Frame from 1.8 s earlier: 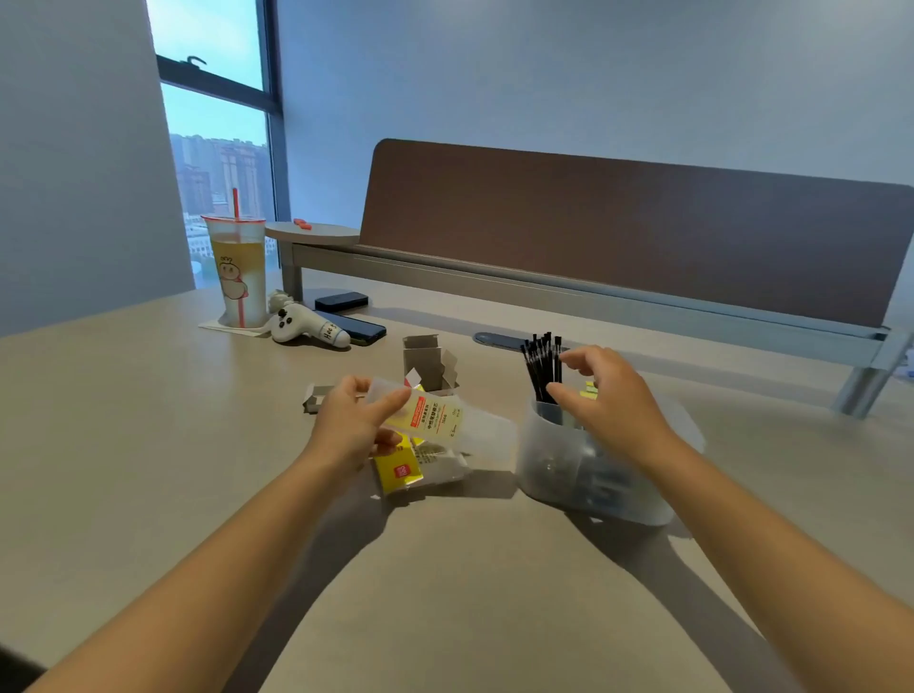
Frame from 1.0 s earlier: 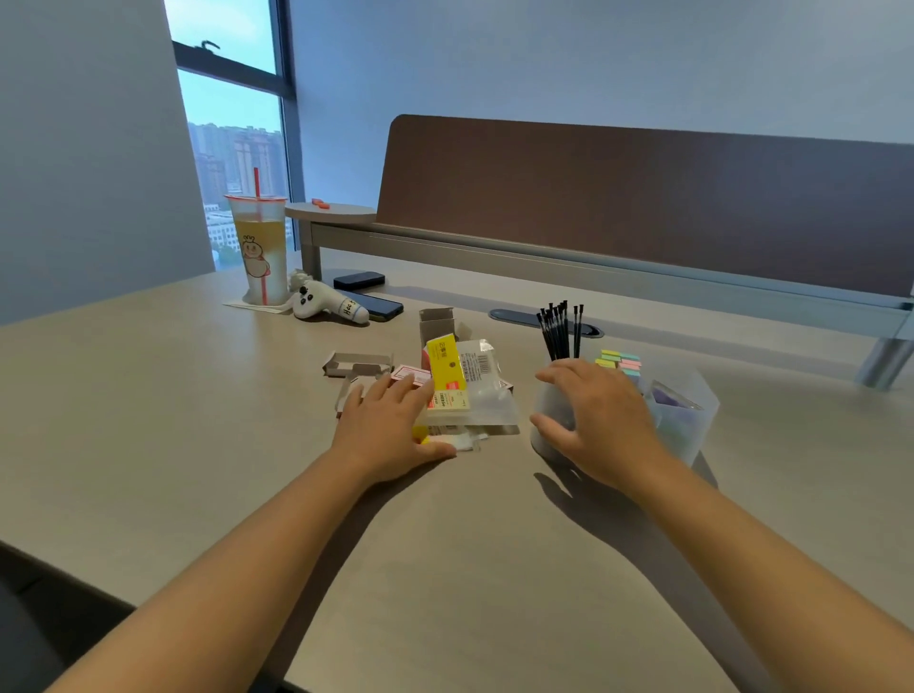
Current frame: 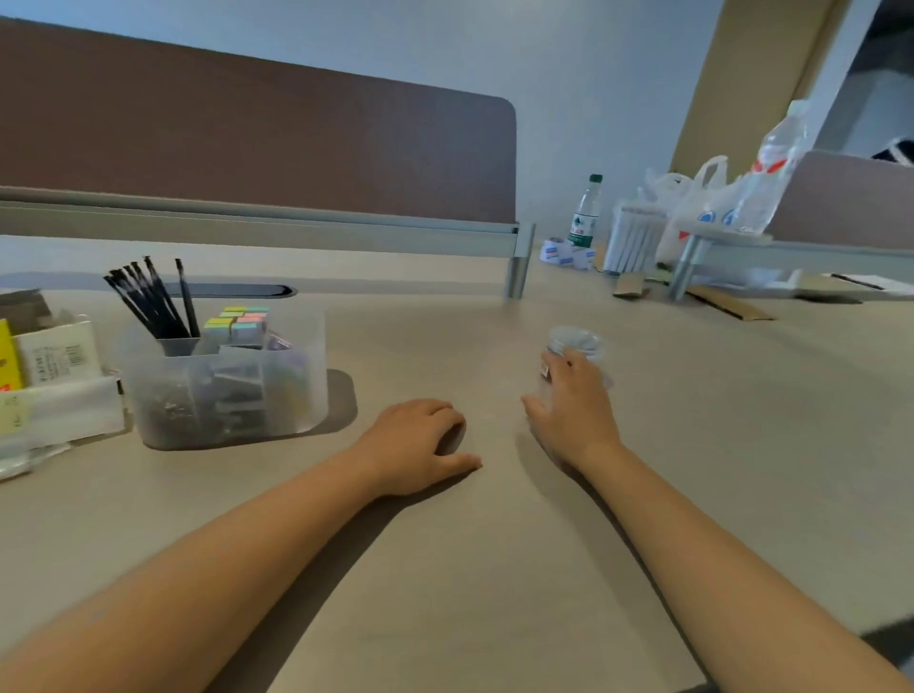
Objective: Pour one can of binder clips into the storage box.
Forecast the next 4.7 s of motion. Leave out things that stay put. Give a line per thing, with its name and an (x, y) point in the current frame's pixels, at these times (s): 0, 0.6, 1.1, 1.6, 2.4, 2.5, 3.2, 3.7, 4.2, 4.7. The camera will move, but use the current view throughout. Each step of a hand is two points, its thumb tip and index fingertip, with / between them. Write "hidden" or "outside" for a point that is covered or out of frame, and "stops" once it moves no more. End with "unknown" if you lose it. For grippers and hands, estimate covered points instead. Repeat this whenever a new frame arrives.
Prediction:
clear binder clip jar: (574, 360) (556, 369) (428, 378) (317, 398) (315, 412) (313, 413) (316, 389) (314, 402) (308, 396) (308, 395)
clear round jar lid: (576, 339) (559, 347) (443, 359) (335, 375) (334, 386) (332, 387) (331, 357) (328, 370) stops
colorful binder clips: (547, 372) (558, 371) (426, 392) (291, 417) (269, 438) (264, 439) (270, 406) (250, 421) (249, 415) (247, 412)
left hand: (483, 454)/(464, 414) (490, 435)/(474, 387) (453, 412)/(415, 348) (344, 431)/(316, 366) (325, 458)/(323, 384) (315, 457)/(326, 387) (315, 364)/(333, 352) (296, 366)/(350, 383) (319, 447)/(317, 355) (331, 445)/(314, 369)
right hand: (522, 390)/(543, 348) (528, 374)/(566, 336) (417, 390)/(455, 324) (305, 367)/(324, 345) (292, 399)/(315, 360) (301, 401)/(314, 359) (311, 357)/(322, 329) (300, 379)/(315, 344) (310, 361)/(315, 343) (310, 366)/(315, 345)

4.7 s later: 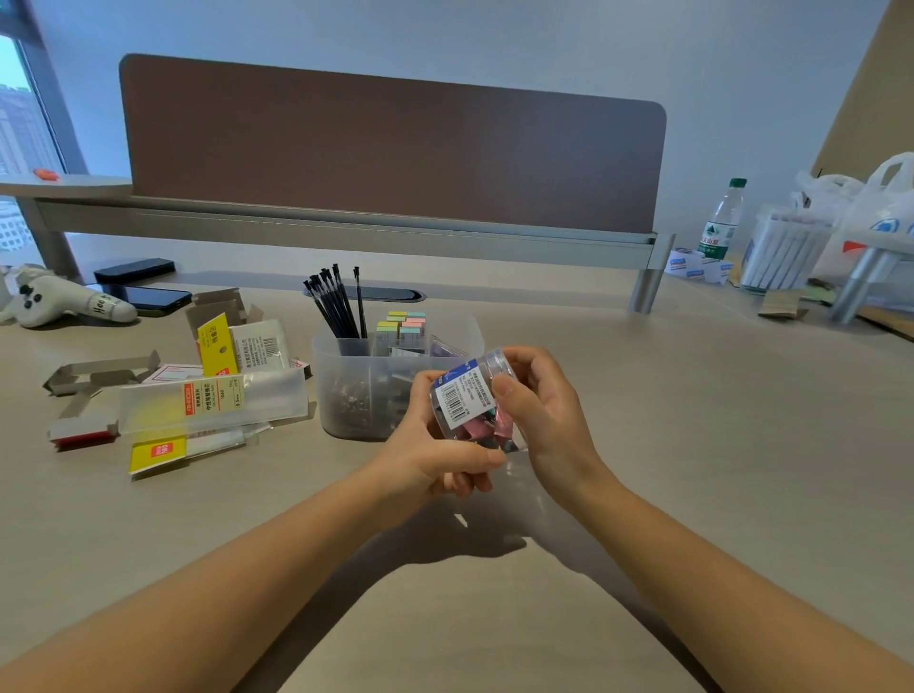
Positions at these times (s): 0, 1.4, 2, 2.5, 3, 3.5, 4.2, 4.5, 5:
clear binder clip jar: (476, 404) (476, 437) (438, 426) (408, 433) (410, 436) (456, 301) (437, 259) (438, 272) (442, 271)
clear round jar lid: (504, 383) (495, 409) (456, 402) (510, 417) (500, 476) stops
colorful binder clips: (486, 427) (473, 459) (424, 448) (405, 441) (408, 447) (461, 311) (442, 248) (442, 263) (445, 265)
left hand: (503, 458)/(483, 379) (493, 486)/(474, 404) (453, 474)/(431, 386) (424, 477)/(405, 397) (430, 476)/(408, 397) (457, 283)/(462, 274) (440, 259)/(433, 225) (436, 280)/(440, 231) (437, 294)/(443, 231)
right hand: (493, 378)/(492, 356) (446, 429)/(475, 356) (453, 451)/(458, 370) (472, 430)/(488, 380) (478, 429)/(479, 397) (492, 266)/(475, 283) (452, 263)/(455, 236) (431, 316)/(443, 290) (427, 333)/(441, 282)

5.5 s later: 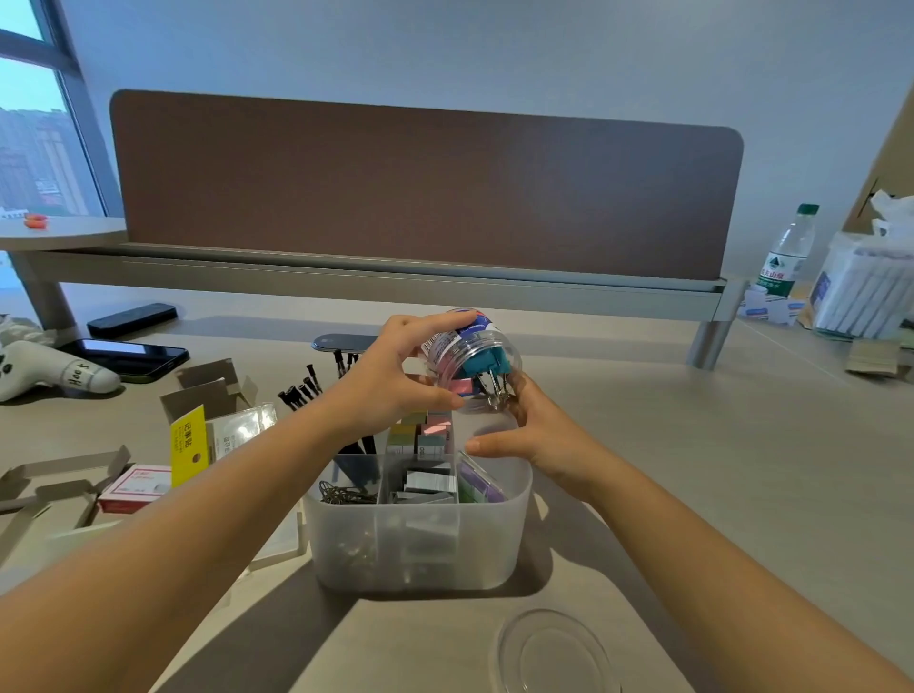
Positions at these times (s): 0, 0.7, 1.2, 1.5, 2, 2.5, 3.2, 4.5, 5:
clear binder clip jar: (473, 359) (474, 355) (471, 354) (469, 351) (468, 351) (482, 359) (479, 365) (490, 355) (456, 458)
colorful binder clips: (480, 374) (482, 395) (480, 396) (486, 411) (498, 456) stops
left hand: (465, 391)/(474, 311) (467, 381)/(476, 300) (463, 391)/(470, 303) (462, 379)/(468, 301) (459, 379)/(451, 295) (474, 395)/(471, 323) (468, 409)/(463, 338) (486, 418)/(499, 303) (488, 536)/(443, 405)
right hand: (455, 435)/(471, 356) (467, 430)/(473, 371) (458, 436)/(466, 378) (465, 429)/(469, 376) (466, 431)/(476, 366) (515, 355)/(493, 351) (500, 365)/(499, 355) (524, 336)/(507, 362) (594, 456)/(569, 468)

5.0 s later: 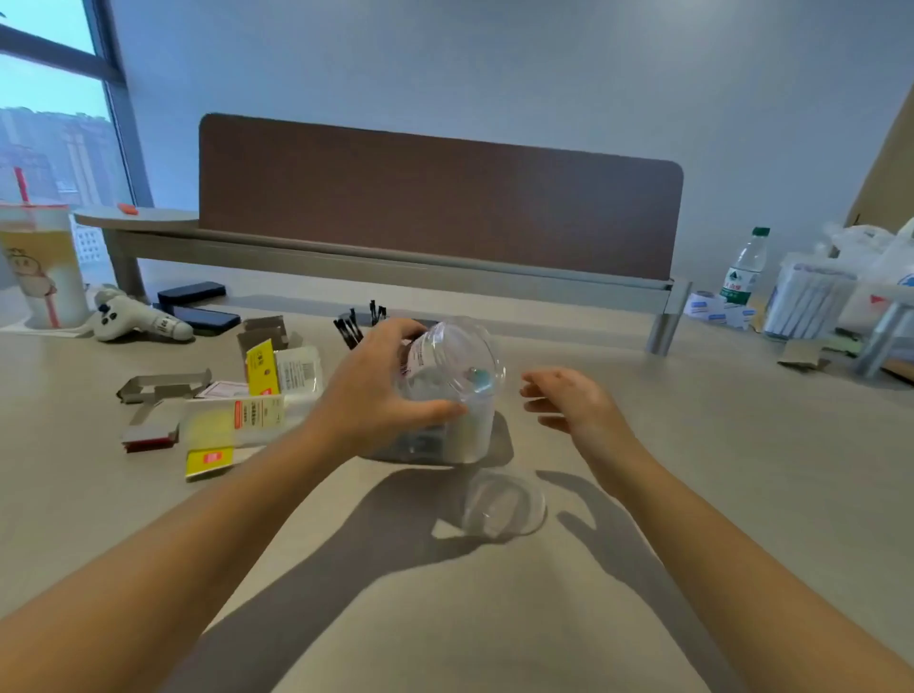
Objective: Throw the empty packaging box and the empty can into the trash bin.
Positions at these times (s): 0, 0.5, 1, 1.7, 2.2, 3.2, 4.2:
clear binder clip jar: (447, 366) (354, 460) (104, 491) outside outside outside outside
clear round jar lid: (504, 504) (499, 511) (265, 508) outside outside outside outside
left hand: (463, 402)/(440, 328) (355, 516)/(329, 457) outside unknown
right hand: (531, 365)/(517, 375) (473, 537)/(498, 470) (166, 572)/(222, 460) outside outside outside (272, 430)/(285, 392)

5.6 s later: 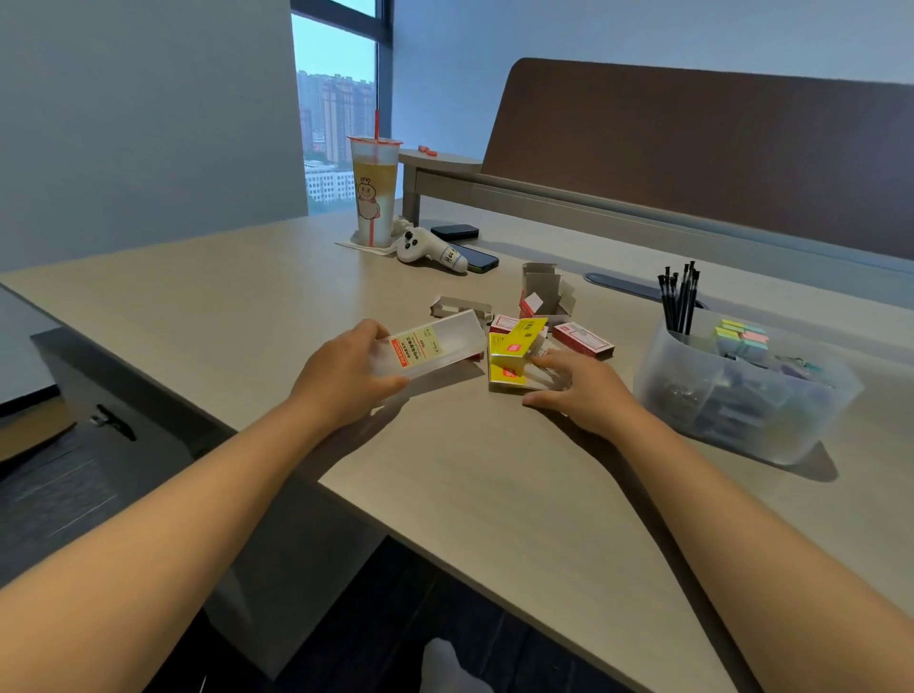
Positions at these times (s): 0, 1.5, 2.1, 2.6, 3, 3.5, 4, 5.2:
translucent pen refill case: (421, 347) (127, 350) outside outside outside stops
bunch of yellow and clear wrappers: (526, 347) (285, 320) (74, 574) (132, 672) outside stops
open red cardboard tray: (456, 342) (456, 342) (456, 342) (456, 342) (456, 342) (456, 342) (456, 342) (424, 327)
left hand: (408, 372)/(390, 332) (98, 408)/(43, 371) outside outside outside outside (393, 377)/(389, 339) (422, 336)/(410, 309)
right hand: (518, 391)/(527, 349) (290, 332)/(293, 365) (68, 566)/(66, 584) (85, 678)/(100, 644) (75, 626)/(89, 591) (74, 466)/(86, 421) (499, 379)/(515, 347) (512, 357)/(522, 333)

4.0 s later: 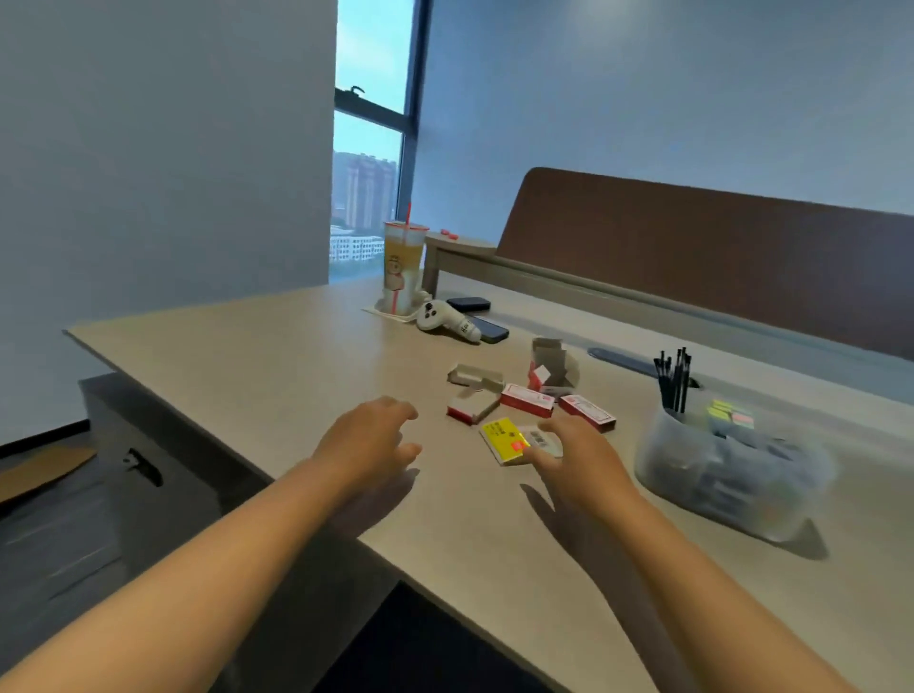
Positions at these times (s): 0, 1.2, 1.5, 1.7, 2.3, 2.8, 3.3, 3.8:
small yellow-topped packet: (516, 440) (527, 430) (415, 423) (262, 445) (95, 662) outside outside outside
open red cardboard tray: (473, 406) (451, 391) (317, 396) (107, 449) outside outside hidden hidden
left hand: (426, 435)/(422, 401) (449, 399)/(439, 374) (315, 413)/(300, 380) (103, 475)/(82, 428) outside outside outside (175, 448)/(177, 412)
right hand: (519, 443)/(533, 414) (529, 423)/(538, 402) (415, 415)/(420, 403) (258, 438)/(270, 422) (97, 642)/(88, 652) outside (32, 637)/(46, 607) (270, 443)/(276, 415)

